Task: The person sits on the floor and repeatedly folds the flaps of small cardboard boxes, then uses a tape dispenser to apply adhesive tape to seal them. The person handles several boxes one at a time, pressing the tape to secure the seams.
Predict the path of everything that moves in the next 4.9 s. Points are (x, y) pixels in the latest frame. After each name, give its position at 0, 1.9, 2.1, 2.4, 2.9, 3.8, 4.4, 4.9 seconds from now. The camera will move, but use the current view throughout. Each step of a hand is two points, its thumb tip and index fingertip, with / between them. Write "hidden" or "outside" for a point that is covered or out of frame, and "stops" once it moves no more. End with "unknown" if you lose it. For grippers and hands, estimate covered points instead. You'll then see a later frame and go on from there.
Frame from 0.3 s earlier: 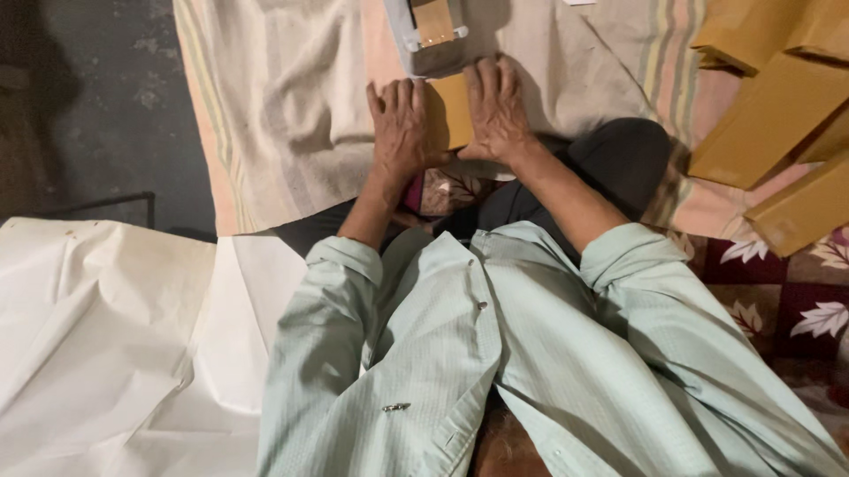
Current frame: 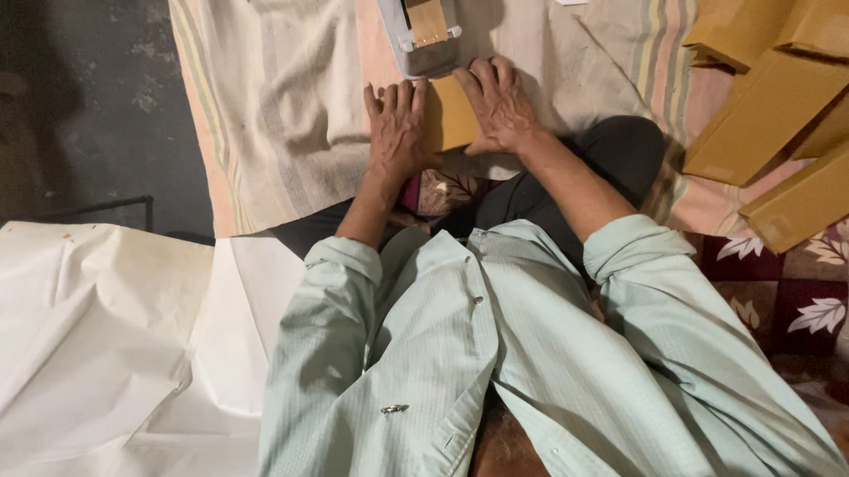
small brown cardboard box: hidden hidden hidden hidden hidden (504, 147) (467, 160) (481, 172)
left hand: (439, 165)/(417, 77) (381, 76)/(348, 47) (379, 76)/(346, 44) (379, 75)/(344, 42) (380, 92)/(348, 63) (470, 125)/(467, 102) (440, 117)/(399, 87) (442, 112)/(439, 105)

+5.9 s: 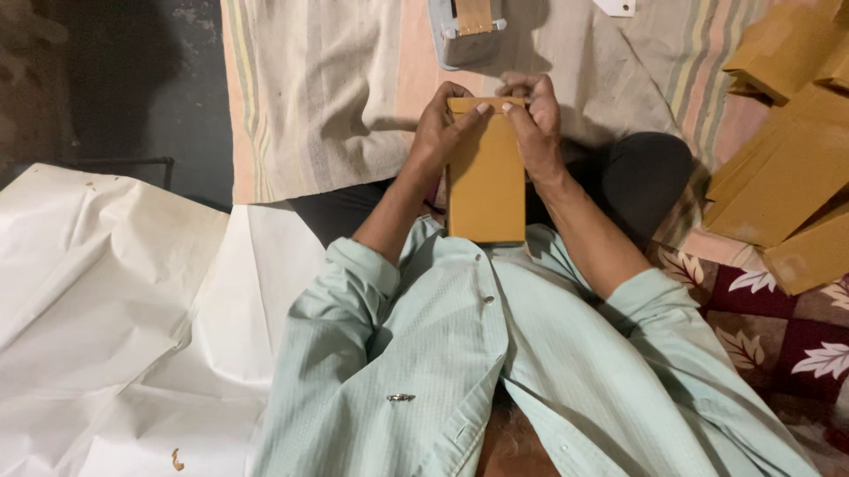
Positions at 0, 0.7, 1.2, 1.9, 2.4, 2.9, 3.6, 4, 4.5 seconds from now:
small brown cardboard box: (486, 170) (478, 151) (476, 150) (479, 156) (470, 162) (479, 169) (490, 170) stops
strip of brown adhesive tape: (474, 16) (467, 9) (463, 25) (471, 60) (492, 87) (497, 134) (508, 160) (512, 167) (503, 170)
left hand: (482, 105)/(469, 99) (472, 82)/(467, 64) (476, 85)/(465, 67) (474, 94)/(457, 69) (474, 117)/(448, 83) (490, 148)/(460, 92) (489, 171)/(510, 128) (492, 177)/(511, 142) (484, 172)/(509, 135)
right hand: (510, 105)/(511, 83) outside/(492, 3) (476, 10)/(480, 24) (478, 57)/(481, 66) (504, 85)/(508, 98) (494, 127)/(499, 141) (505, 152)/(507, 157) (509, 161)/(511, 165) (497, 165)/(503, 167)

